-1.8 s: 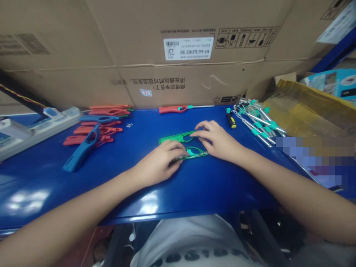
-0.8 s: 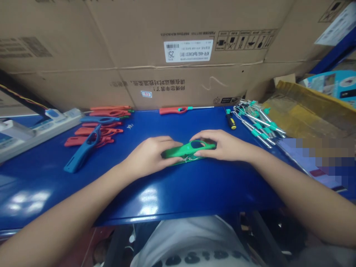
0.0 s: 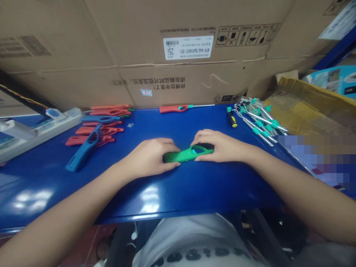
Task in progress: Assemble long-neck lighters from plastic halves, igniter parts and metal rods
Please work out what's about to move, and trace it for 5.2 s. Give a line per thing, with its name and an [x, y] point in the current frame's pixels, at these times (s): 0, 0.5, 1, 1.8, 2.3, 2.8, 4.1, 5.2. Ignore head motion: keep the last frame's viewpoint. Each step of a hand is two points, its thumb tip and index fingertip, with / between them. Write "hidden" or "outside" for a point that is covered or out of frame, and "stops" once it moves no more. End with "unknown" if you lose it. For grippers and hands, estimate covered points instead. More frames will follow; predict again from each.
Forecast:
green lighter shell half: [188, 154] [189, 154] [188, 148] [187, 151] [187, 151] [181, 136] [188, 148] [186, 144]
green lighter body with igniter and metal rod: [189, 157] [189, 157] [188, 150] [188, 153] [188, 153] [186, 136] [190, 149] [189, 147]
left hand: [177, 163]/[181, 155] [178, 163]/[179, 157] [181, 153]/[180, 150] [183, 160]/[182, 150] [184, 159]/[186, 152] [173, 143]/[174, 138] [181, 154]/[180, 148] [184, 150]/[174, 154]
right hand: [197, 161]/[192, 150] [198, 159]/[191, 149] [196, 153]/[198, 149] [195, 154]/[194, 152] [190, 157]/[191, 153] [222, 132]/[221, 126] [203, 147]/[203, 150] [203, 134]/[204, 132]

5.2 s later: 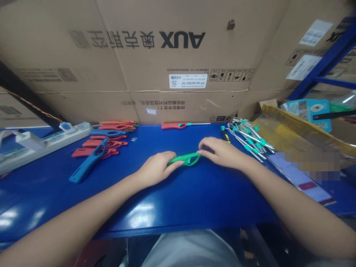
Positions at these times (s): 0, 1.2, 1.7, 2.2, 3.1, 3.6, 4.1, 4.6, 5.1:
green lighter shell half: [185, 158] [187, 169] [193, 168] [200, 167] stops
green lighter body with igniter and metal rod: [188, 161] [184, 171] [191, 171] [201, 167] stops
black and yellow screwdriver: [226, 137] hidden [172, 128] [204, 137] [205, 141] [204, 141] [204, 140] [206, 140] [207, 140]
tiny silver screw: hidden hidden [150, 129] [180, 149] [182, 162] [179, 159] [178, 156] [181, 156] [182, 156]
left hand: [183, 163]/[174, 168] [182, 176]/[187, 165] [187, 177]/[190, 164] [189, 176]/[191, 160] [186, 165]/[187, 165] [180, 152]/[184, 153] [178, 151]/[184, 152] [186, 160]/[185, 157] [186, 160]/[186, 158]

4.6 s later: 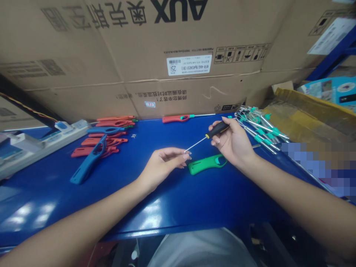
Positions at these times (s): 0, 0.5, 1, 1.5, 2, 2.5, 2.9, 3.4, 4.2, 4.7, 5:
black and yellow screwdriver: [213, 133] [214, 132] [216, 133] [216, 133] [216, 127] [216, 135] [219, 131] [215, 138] [212, 141] stops
tiny silver screw: [185, 152] [186, 152] [189, 154] [188, 155] [195, 165] [192, 178] [196, 164] [194, 167] hidden hidden hidden
left hand: [190, 157]/[190, 153] [190, 156]/[191, 154] [191, 155]/[193, 156] [191, 157]/[194, 157] [198, 170]/[199, 172] [202, 185]/[203, 167] [197, 172]/[198, 171] [196, 177]/[199, 162] stops
right hand: [222, 117]/[217, 124] [222, 117]/[218, 124] [224, 118]/[220, 125] [225, 117]/[221, 125] [216, 128]/[217, 102] [211, 133]/[217, 113] [217, 125]/[221, 109] [211, 139]/[215, 120] [205, 145]/[209, 125] [205, 150]/[208, 130] [206, 151]/[209, 130]

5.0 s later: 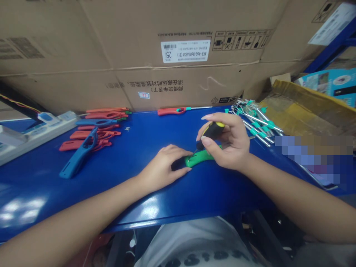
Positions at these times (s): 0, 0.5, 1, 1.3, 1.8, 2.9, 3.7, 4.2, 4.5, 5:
black and yellow screwdriver: [209, 135] [209, 136] [208, 137] [198, 133] [185, 132] [194, 136] [204, 139] [196, 142] [201, 134] [197, 137]
right hand: [202, 142]/[205, 121] [202, 144]/[205, 122] [200, 147]/[202, 125] [196, 146]/[189, 116] [183, 136]/[168, 121] [194, 136]/[182, 122] [195, 149]/[188, 138] [196, 137]/[182, 122] [191, 136]/[184, 118] [203, 131]/[183, 123]

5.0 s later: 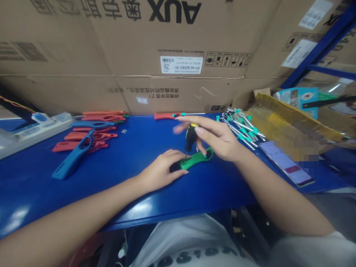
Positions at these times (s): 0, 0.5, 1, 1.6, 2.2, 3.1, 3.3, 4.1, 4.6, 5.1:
green lighter shell half: [196, 159] [195, 159] [195, 159] [196, 158] [196, 159] [190, 162] [189, 162] [181, 155] [169, 132] [170, 119]
green lighter body with igniter and metal rod: [199, 160] [198, 160] [197, 161] [199, 160] [198, 161] [191, 164] [190, 165] [185, 156] [174, 133] [174, 120]
black and yellow screwdriver: [190, 139] [196, 140] [188, 141] [195, 138] [190, 143] [189, 145] [193, 143] [210, 118] [220, 119] [219, 125]
left hand: [189, 172]/[192, 160] [189, 172]/[191, 160] [189, 172]/[192, 160] [189, 172]/[192, 160] [189, 172]/[192, 160] [187, 170]/[188, 164] [188, 171]/[188, 163] [167, 166]/[176, 155] [161, 134]/[163, 131] [163, 122]/[164, 120]
right hand: [196, 134]/[179, 127] [187, 147]/[181, 133] [190, 140]/[176, 128] [189, 139]/[182, 128] [192, 143]/[176, 136] [186, 145]/[178, 137] [186, 144]/[180, 133] [204, 118]/[211, 108] [220, 115]/[227, 117] [216, 123]/[219, 120]

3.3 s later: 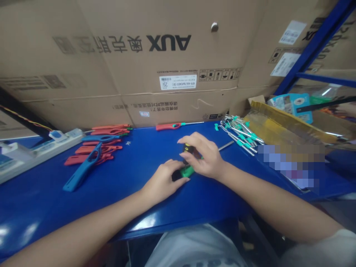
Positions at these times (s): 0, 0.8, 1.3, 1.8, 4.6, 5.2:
green lighter shell half: [189, 171] [181, 164] [169, 142] [170, 130] stops
green lighter body with igniter and metal rod: [190, 173] [185, 165] [174, 143] [174, 130] stops
black and yellow screwdriver: [189, 152] [203, 129] [217, 127] [217, 133] hidden hidden
blue lighter shell half (outer face up): [83, 168] [83, 168] [83, 168] [83, 168] [91, 174] [185, 162]
left hand: [188, 179]/[188, 171] [168, 175]/[176, 164] [162, 144]/[164, 141] [164, 133]/[165, 130] [111, 157]/[103, 140] [180, 170]/[184, 158]
right hand: [182, 153]/[176, 144] [198, 130]/[204, 120] [216, 123]/[224, 125] [214, 131]/[217, 128] [216, 139]/[213, 134] [219, 136]/[219, 132]

